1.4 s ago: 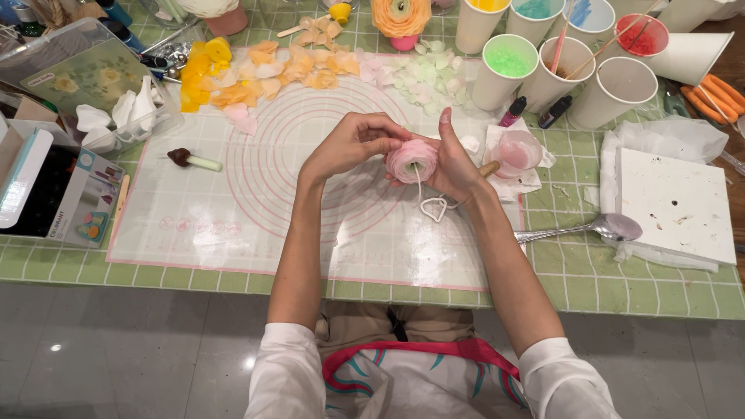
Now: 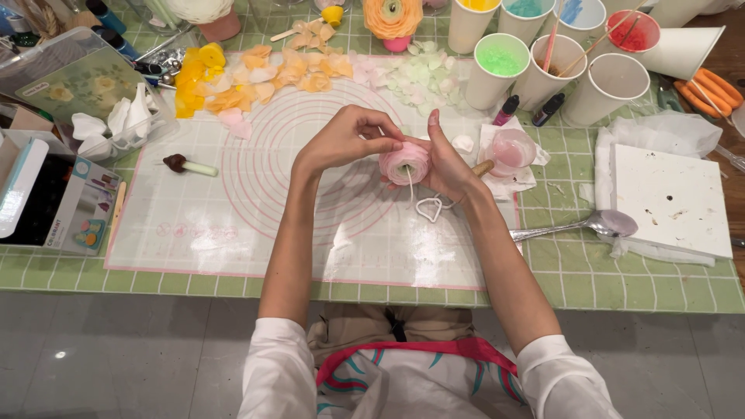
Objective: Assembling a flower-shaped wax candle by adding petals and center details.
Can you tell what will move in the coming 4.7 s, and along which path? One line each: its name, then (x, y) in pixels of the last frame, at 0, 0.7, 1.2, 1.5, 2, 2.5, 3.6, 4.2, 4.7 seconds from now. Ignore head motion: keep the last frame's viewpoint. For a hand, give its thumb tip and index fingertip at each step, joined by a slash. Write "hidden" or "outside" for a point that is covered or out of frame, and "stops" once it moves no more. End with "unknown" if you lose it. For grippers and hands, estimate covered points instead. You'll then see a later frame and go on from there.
pink wax flower candle with wick: (404, 164) (403, 164) (398, 157) (390, 145) (398, 153) (391, 137) (388, 150) (393, 146) (399, 137)
left hand: (395, 147)/(399, 140) (392, 140)/(402, 134) (393, 134)/(398, 131) (375, 122)/(384, 119) (387, 134)/(395, 125) (370, 115)/(380, 115) (383, 127)/(386, 127) (377, 128)/(383, 123) (378, 123)/(384, 118)
right hand: (439, 112)/(382, 145) (439, 112)/(380, 148) (444, 105)/(383, 129) (445, 102)/(383, 116) (441, 103)/(379, 125) (447, 102)/(394, 106) (433, 108)/(377, 136) (438, 106)/(378, 135) (449, 100)/(391, 112)

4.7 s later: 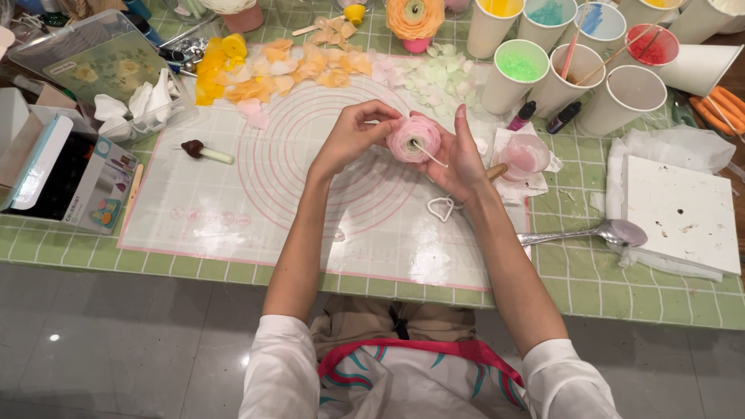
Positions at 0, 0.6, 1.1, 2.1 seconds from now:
left hand: (395, 125)/(400, 120) (403, 139)/(409, 127) (405, 133)/(409, 118) (397, 140)/(404, 130)
right hand: (466, 106)/(408, 115) (463, 106)/(400, 124) (461, 108)/(402, 126) (457, 110)/(401, 132)

